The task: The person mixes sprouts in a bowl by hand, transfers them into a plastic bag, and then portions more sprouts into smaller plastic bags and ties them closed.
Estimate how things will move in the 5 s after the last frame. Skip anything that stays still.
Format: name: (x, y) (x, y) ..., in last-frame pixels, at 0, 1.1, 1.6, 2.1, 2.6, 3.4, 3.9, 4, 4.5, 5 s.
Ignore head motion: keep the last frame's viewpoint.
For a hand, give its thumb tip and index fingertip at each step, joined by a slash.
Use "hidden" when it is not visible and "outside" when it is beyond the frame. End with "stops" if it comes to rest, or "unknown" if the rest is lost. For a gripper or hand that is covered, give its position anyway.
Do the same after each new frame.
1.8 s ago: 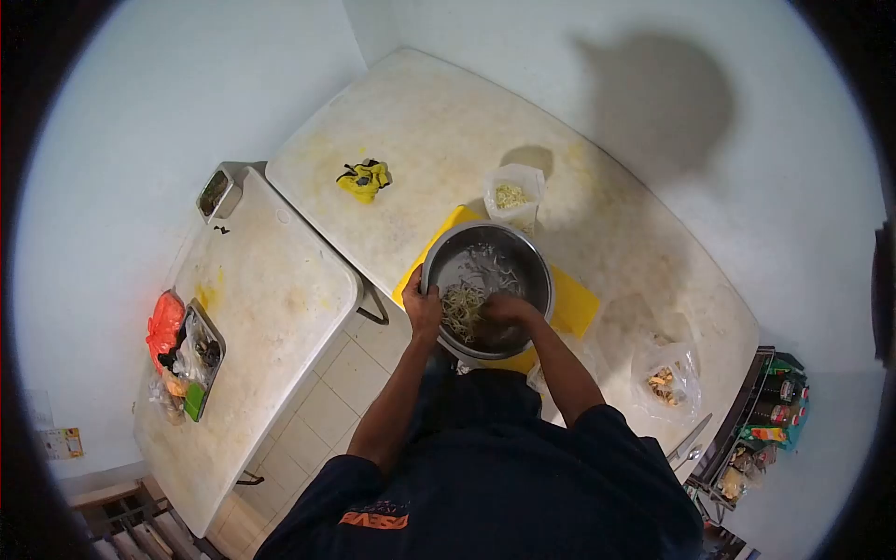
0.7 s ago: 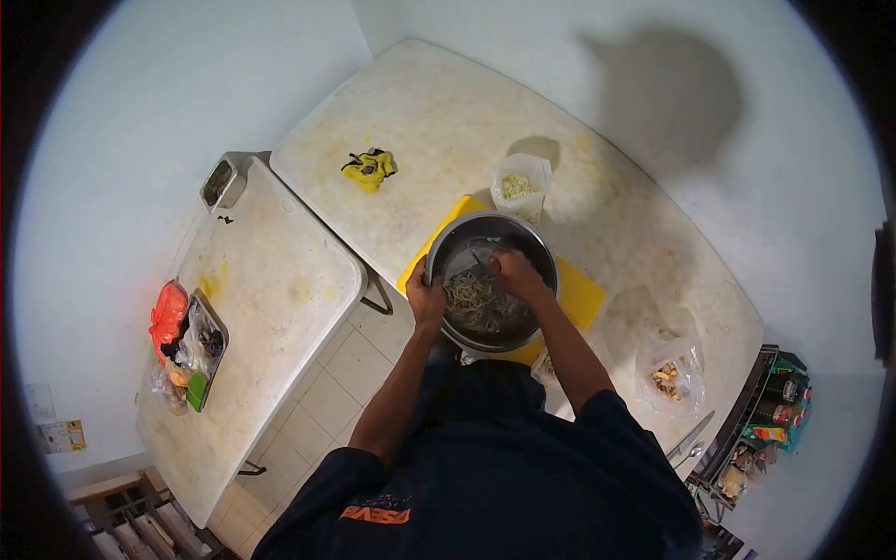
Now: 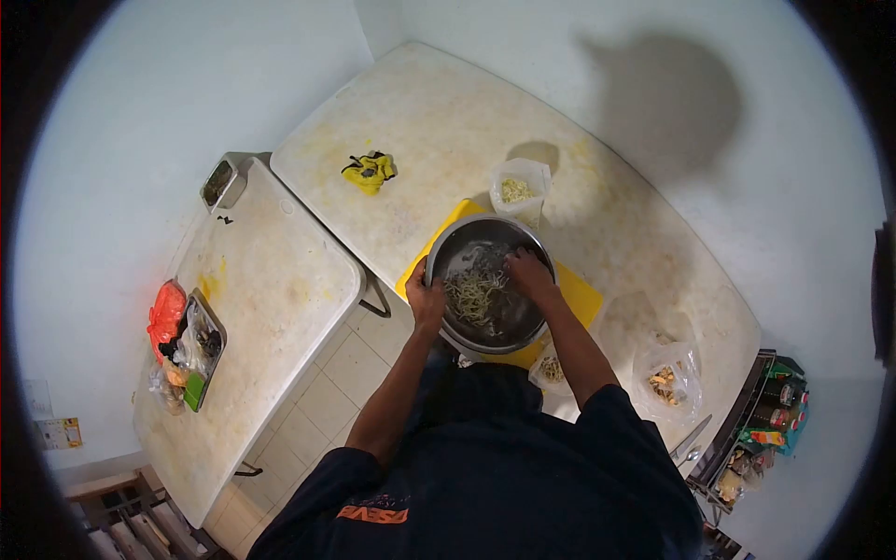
handful of bean sprouts: (473, 293) (481, 289) (490, 279) (505, 282) (505, 291) (472, 310) (475, 270) (479, 270) (482, 274) (481, 280)
left hand: (437, 277)/(436, 254) (442, 277)/(438, 252) (443, 275)/(442, 251) (444, 274)/(441, 251) (444, 274)/(443, 251) (451, 270)/(447, 247) (431, 252)/(439, 268) (427, 253)/(436, 257) (420, 260)/(424, 261) (423, 242)/(410, 230)
right hand: (510, 268)/(512, 264) (491, 321)/(494, 322) (475, 302)/(465, 281) (517, 266)/(514, 254) (490, 281)/(483, 254) (458, 316)/(463, 302) (486, 248)/(465, 255) (488, 250)/(467, 257) (494, 255)/(472, 256) (493, 261)/(468, 263)

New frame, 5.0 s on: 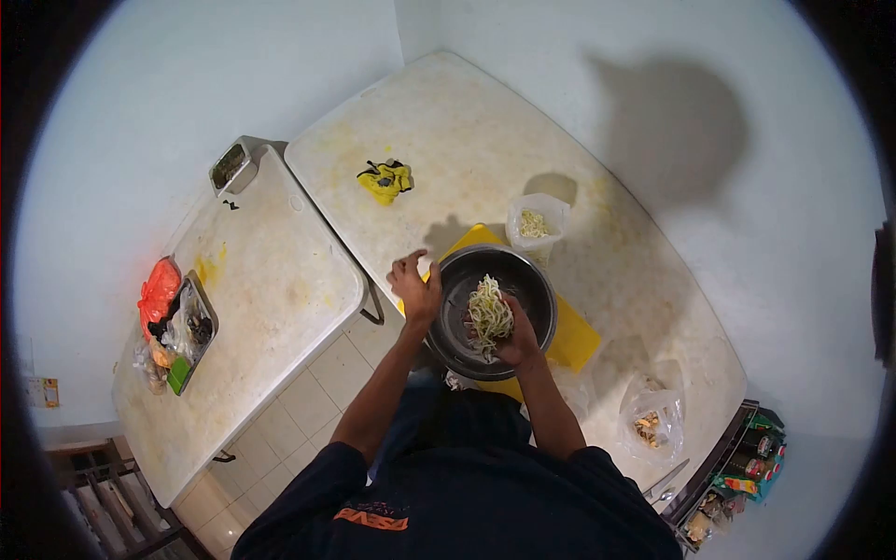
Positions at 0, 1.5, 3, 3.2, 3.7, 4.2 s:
handful of bean sprouts: (489, 312) (492, 317) (521, 237) (523, 234) hidden hidden
left hand: (436, 266)/(424, 251) (511, 216)/(535, 208) (503, 229)/(529, 200) (506, 231)/(534, 202) (505, 232)/(529, 198) (432, 293)/(422, 268)
right hand: (503, 295)/(479, 293) (512, 300)/(488, 294) (527, 240)/(523, 230) (525, 231)/(520, 220) (525, 231)/(519, 226) (494, 292)/(503, 279)

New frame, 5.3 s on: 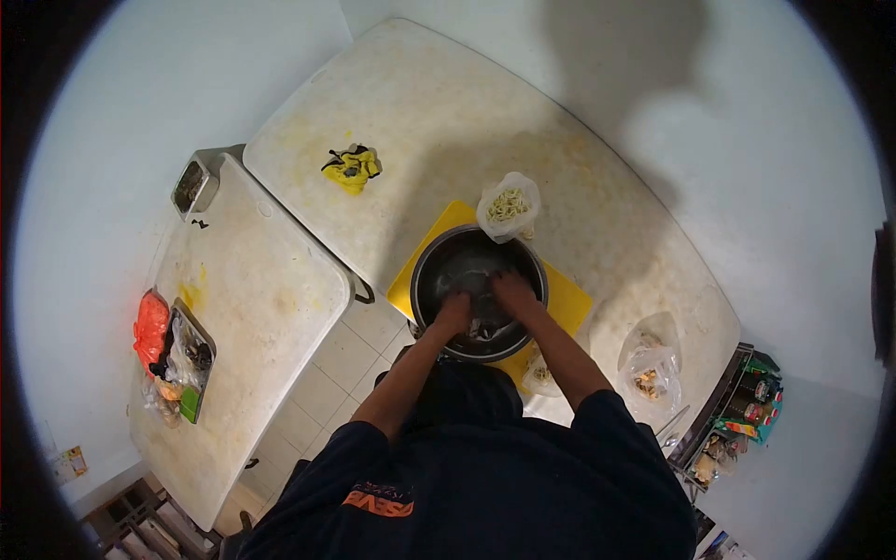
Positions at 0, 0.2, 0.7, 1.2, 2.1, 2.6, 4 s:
left hand: (469, 309)/(469, 295) (475, 313)/(472, 301) (449, 313)/(448, 309) (434, 289)/(439, 283) (428, 293)/(432, 285) stops
right hand: (498, 291)/(495, 282) (486, 311)/(485, 297) (446, 331)/(449, 324) (445, 328)/(448, 323) (472, 343)/(470, 338) (455, 325)/(448, 319) (525, 211)/(518, 207)

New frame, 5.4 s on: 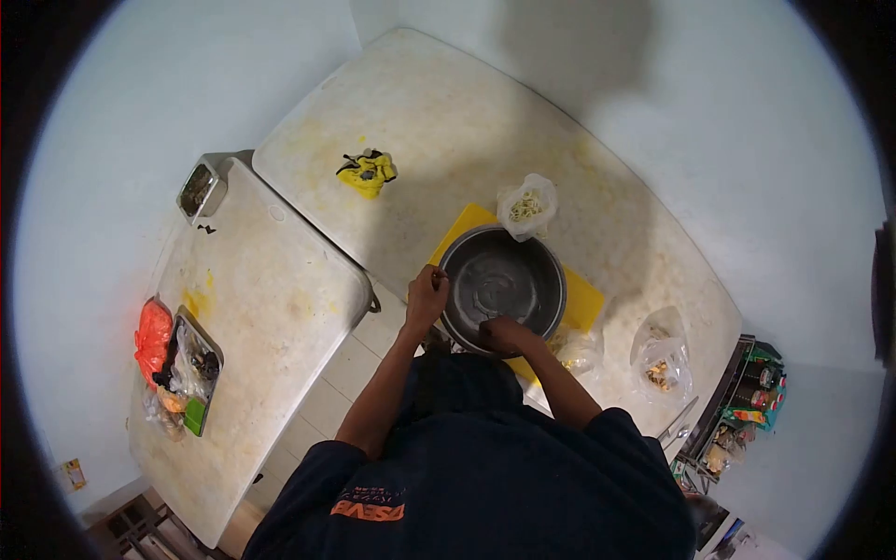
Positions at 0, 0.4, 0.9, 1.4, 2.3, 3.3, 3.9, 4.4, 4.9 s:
left hand: (444, 279)/(441, 275) (445, 277)/(442, 274) (442, 275)/(440, 272) (442, 276)/(440, 274) (466, 283)/(465, 271) (480, 330)/(482, 318) (463, 316)/(463, 310) stops
right hand: (485, 339)/(485, 335) (500, 339)/(498, 339) (481, 288)/(475, 287) (615, 237)/(610, 230) (510, 275)/(504, 266) (484, 331)/(483, 324) (453, 325)/(448, 312) (451, 327)/(449, 317) (441, 323)/(441, 310)

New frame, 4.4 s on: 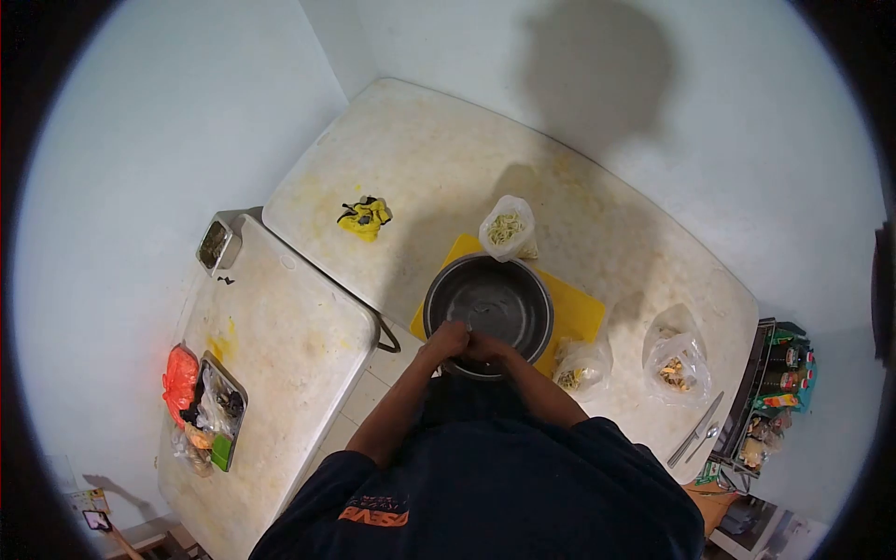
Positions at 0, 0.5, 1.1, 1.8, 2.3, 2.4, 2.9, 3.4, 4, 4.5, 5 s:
left hand: (465, 337)/(461, 337) (461, 338)/(458, 337) (463, 293)/(466, 291) (436, 293)/(439, 289) (464, 305)/(466, 297) (468, 309)/(471, 298) (468, 337)/(472, 331) (472, 347)/(474, 344) (464, 349)/(467, 339) (507, 303)/(507, 294) (493, 324)/(502, 316)
right hand: (455, 353)/(455, 344) (446, 351)/(446, 339) (505, 307)/(500, 309) (526, 244)/(530, 237) (491, 300)/(483, 288) (488, 299)/(482, 291) (510, 344)/(512, 343) (495, 352)/(495, 350) (480, 361)/(479, 361) (509, 295)/(494, 301) (499, 297)/(492, 300)

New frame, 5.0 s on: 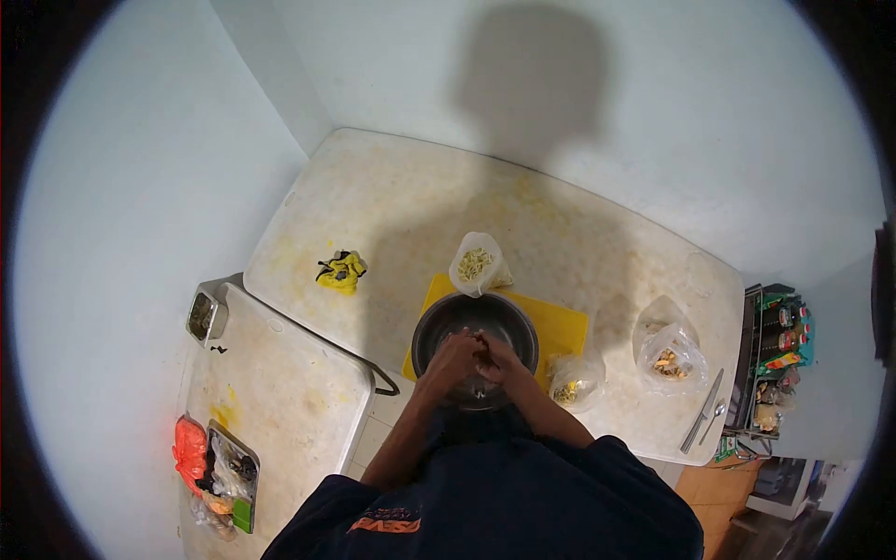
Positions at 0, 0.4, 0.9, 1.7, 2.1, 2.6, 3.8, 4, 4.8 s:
left hand: (479, 357)/(486, 348) (467, 335)/(470, 320) (464, 330)/(465, 305) (454, 340)/(455, 329) (452, 316)/(453, 300) (467, 276)/(467, 263) (462, 369)/(461, 363) (464, 373)/(461, 366) (571, 415)/(574, 406)
right hand: (481, 329)/(474, 334) (546, 267)/(539, 272) (489, 259)/(490, 251) (492, 270)/(498, 272) (482, 272)/(487, 261) (493, 270)/(502, 262) (534, 380)/(533, 376) (568, 376)/(567, 372) (590, 396)/(604, 385)

